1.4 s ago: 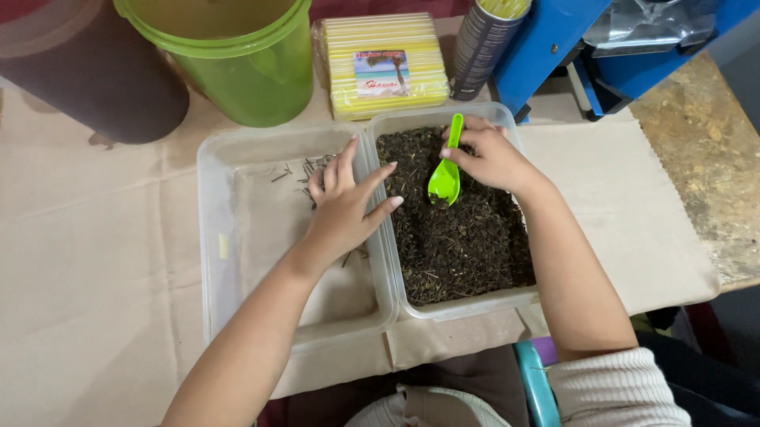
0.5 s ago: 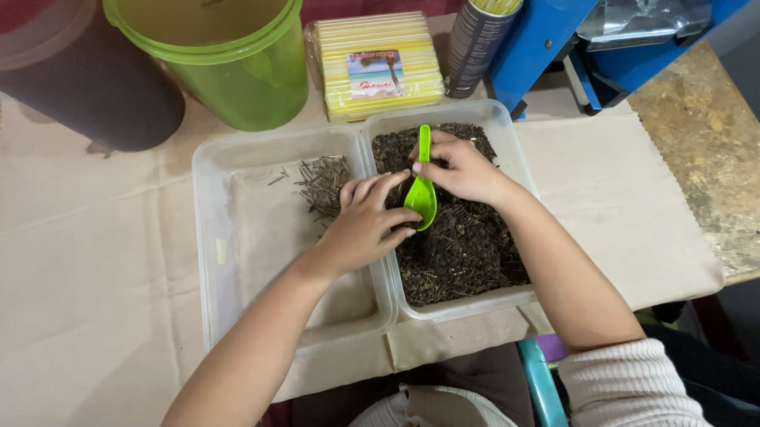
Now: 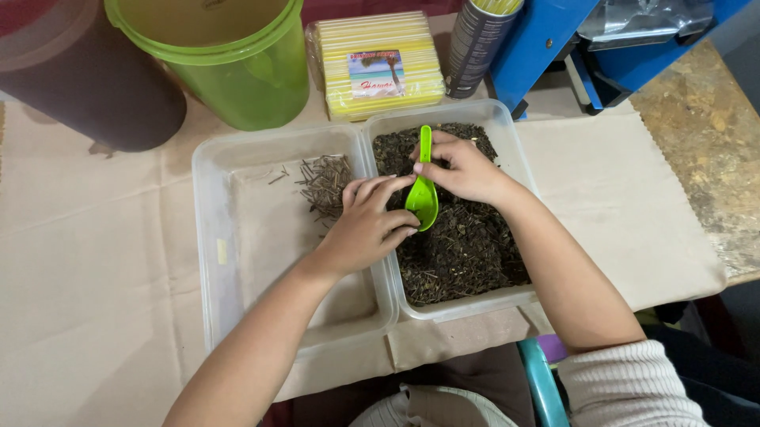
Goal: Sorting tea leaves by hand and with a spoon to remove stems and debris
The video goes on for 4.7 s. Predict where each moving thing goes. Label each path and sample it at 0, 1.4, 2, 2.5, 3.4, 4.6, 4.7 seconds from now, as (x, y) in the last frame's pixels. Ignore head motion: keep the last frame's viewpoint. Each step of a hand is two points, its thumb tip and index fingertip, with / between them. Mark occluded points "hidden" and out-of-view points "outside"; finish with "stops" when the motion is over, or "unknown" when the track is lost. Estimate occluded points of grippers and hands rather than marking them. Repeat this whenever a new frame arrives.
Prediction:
green plastic spoon: (423, 187) (429, 150) (428, 159) (448, 184) (445, 140) (444, 146) (440, 147)
left hand: (412, 226)/(414, 223) (407, 220)/(410, 215) (348, 180)/(347, 173) (380, 193)/(374, 174) stops
right hand: (415, 167)/(414, 170) (434, 148)/(430, 137) (429, 148)/(429, 141) (444, 145)/(444, 148) (449, 124)/(454, 114) (450, 137)/(459, 134) (446, 134)/(455, 134)

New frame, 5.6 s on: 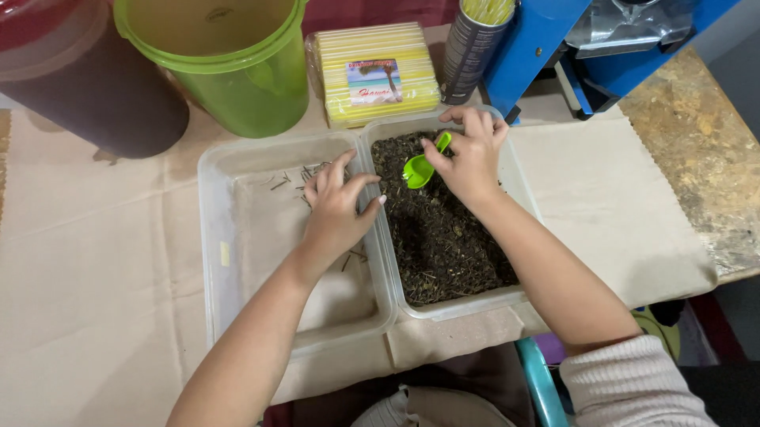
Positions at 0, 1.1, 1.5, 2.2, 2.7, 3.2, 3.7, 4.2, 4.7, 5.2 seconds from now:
green plastic spoon: (424, 165) (427, 172) (429, 172) (430, 176) (433, 175) (436, 173) (407, 159) (456, 147) (417, 158) (440, 144)
left hand: (380, 198)/(375, 183) (394, 209)/(402, 202) (396, 206)/(402, 202) (400, 210)/(394, 211) (350, 166)/(341, 169) (410, 226)/(401, 193) (407, 219)/(400, 203) (397, 217)/(392, 198) (392, 205)/(387, 194) (389, 207)/(386, 194)
right hand: (426, 141)/(443, 152) (426, 143)/(432, 150) (428, 143)/(435, 149) (425, 163)/(429, 156) (429, 159)/(433, 152) (438, 153)/(448, 146) (417, 151)/(419, 143) (458, 131)/(471, 121) (424, 141)/(428, 138) (449, 127)/(457, 120)

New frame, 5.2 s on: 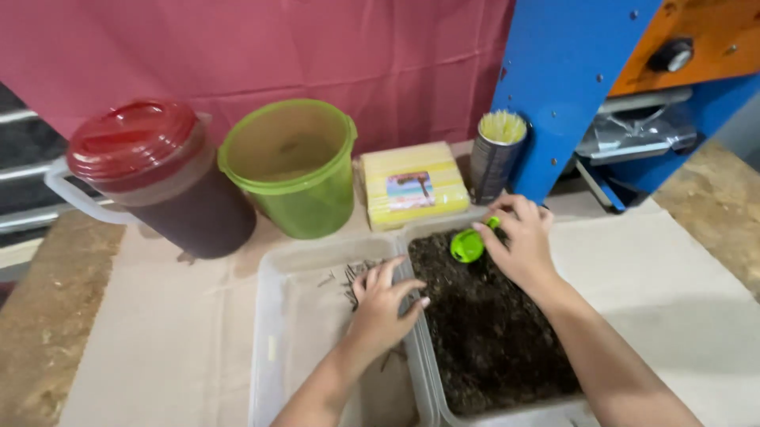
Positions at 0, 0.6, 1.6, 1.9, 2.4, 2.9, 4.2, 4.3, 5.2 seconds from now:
green plastic spoon: (471, 242) (459, 264) (462, 260) (464, 261) (465, 261) (465, 261) (464, 261) stops
left hand: (426, 301)/(423, 289) (425, 300)/(423, 287) (423, 301)/(422, 288) (428, 301)/(431, 286) (453, 306)/(447, 295) (453, 300)/(447, 297) (374, 328)/(408, 294) (373, 340)/(410, 292) (406, 367)/(453, 306)
right hand: (478, 226)/(485, 220) (454, 244)/(472, 245) (466, 234)/(477, 240) (467, 232)/(478, 239) (468, 231)/(477, 237) (467, 231)/(476, 237) (467, 253)/(466, 243) (466, 253)/(466, 243) (464, 244)/(465, 241)

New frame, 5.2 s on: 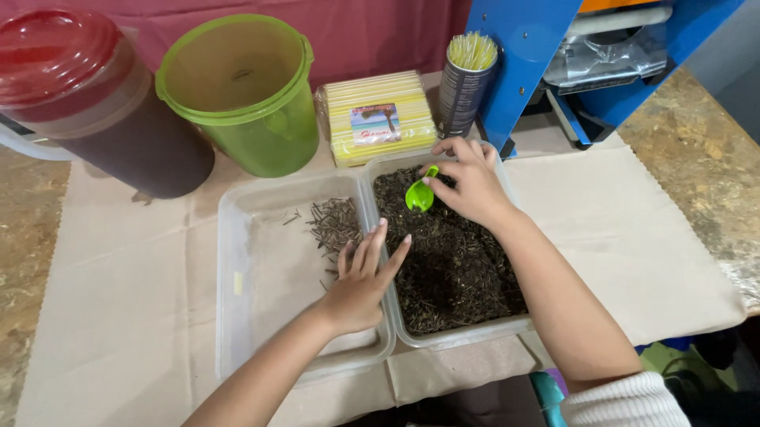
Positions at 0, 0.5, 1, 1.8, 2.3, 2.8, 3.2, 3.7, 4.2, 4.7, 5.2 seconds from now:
green plastic spoon: (422, 191) (436, 165) (447, 185) (441, 187) (441, 190) (436, 190) (433, 191) (433, 193) (427, 196) (420, 205) (422, 203)
left hand: (367, 295)/(411, 238) (383, 242)/(394, 196) (404, 234)/(398, 198) (400, 236)/(397, 201) (398, 236)/(395, 203) (398, 237)/(395, 204) (397, 237)/(396, 206) (396, 238)/(396, 210) (397, 236)/(398, 209) (400, 227)/(391, 233) (391, 226)/(389, 230)
right hand: (426, 179)/(427, 176) (446, 158)/(446, 150) (449, 167)/(459, 168) (444, 171)/(458, 171) (446, 179)/(457, 174) (441, 176)/(452, 177) (437, 178)/(446, 176) (436, 178)/(445, 180) (428, 173)/(434, 180) (421, 181)/(422, 188) (423, 179)/(425, 185)

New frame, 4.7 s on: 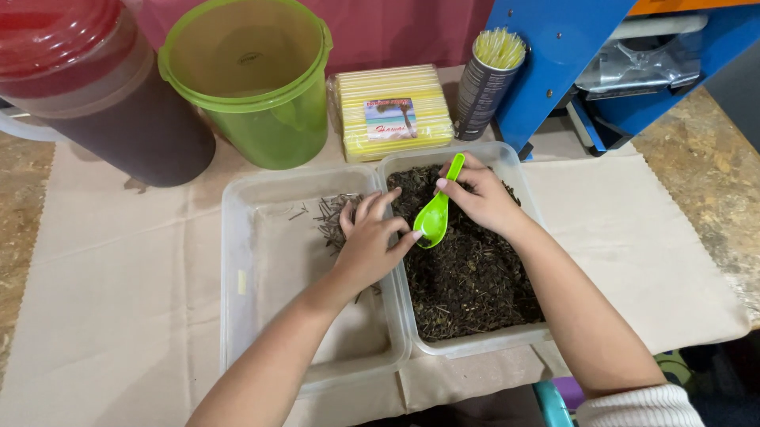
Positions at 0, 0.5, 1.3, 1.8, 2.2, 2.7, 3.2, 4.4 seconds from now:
green plastic spoon: (437, 208) (439, 206) (440, 197) (433, 226) (436, 227) (433, 226) (427, 224) (441, 199)
left hand: (419, 231)/(407, 236) (409, 229)/(405, 233) (378, 215)/(377, 201) (398, 225)/(393, 205) (398, 225)/(394, 207) (398, 224)/(394, 206) (399, 224)/(398, 208) (419, 234)/(413, 232)
right hand: (440, 183)/(440, 190) (442, 181)/(443, 187) (441, 188)/(442, 180) (421, 202)/(433, 203) (433, 194)/(456, 204) (431, 189)/(456, 205) (429, 186)/(451, 202) (453, 172)/(463, 180)

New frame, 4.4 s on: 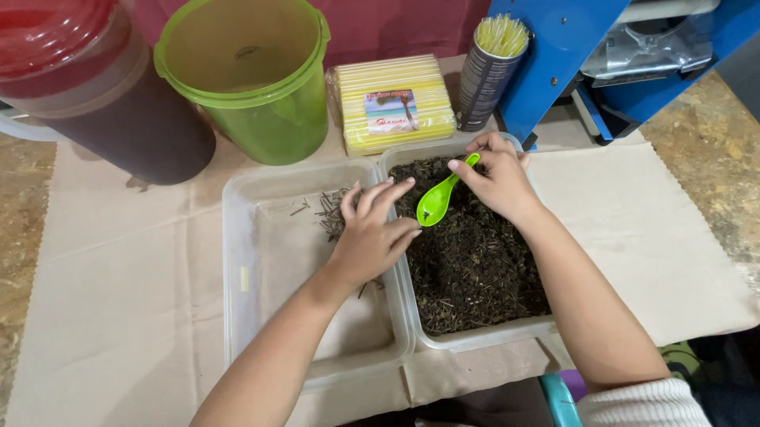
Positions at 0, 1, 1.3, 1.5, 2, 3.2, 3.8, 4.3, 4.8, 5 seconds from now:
green plastic spoon: (443, 193) (470, 144) (482, 145) (487, 145) (490, 156) (472, 170) (446, 190) (440, 202) (448, 170) (457, 151)
left hand: (420, 229)/(415, 228) (406, 223)/(398, 201) (404, 224)/(398, 202) (403, 224)/(398, 203) (403, 224)/(398, 202) (405, 222)/(398, 203) (407, 224)/(413, 204) (410, 227)/(411, 227) (409, 225)/(403, 226) (400, 220)/(399, 223)
right hand: (454, 165)/(465, 173) (485, 152)/(484, 144) (501, 142)/(501, 142) (507, 139)/(505, 141) (511, 143)/(510, 145) (487, 151)/(489, 152) (462, 162)/(463, 165) (448, 175)/(447, 174) (465, 158)/(460, 156) (472, 154)/(468, 142)

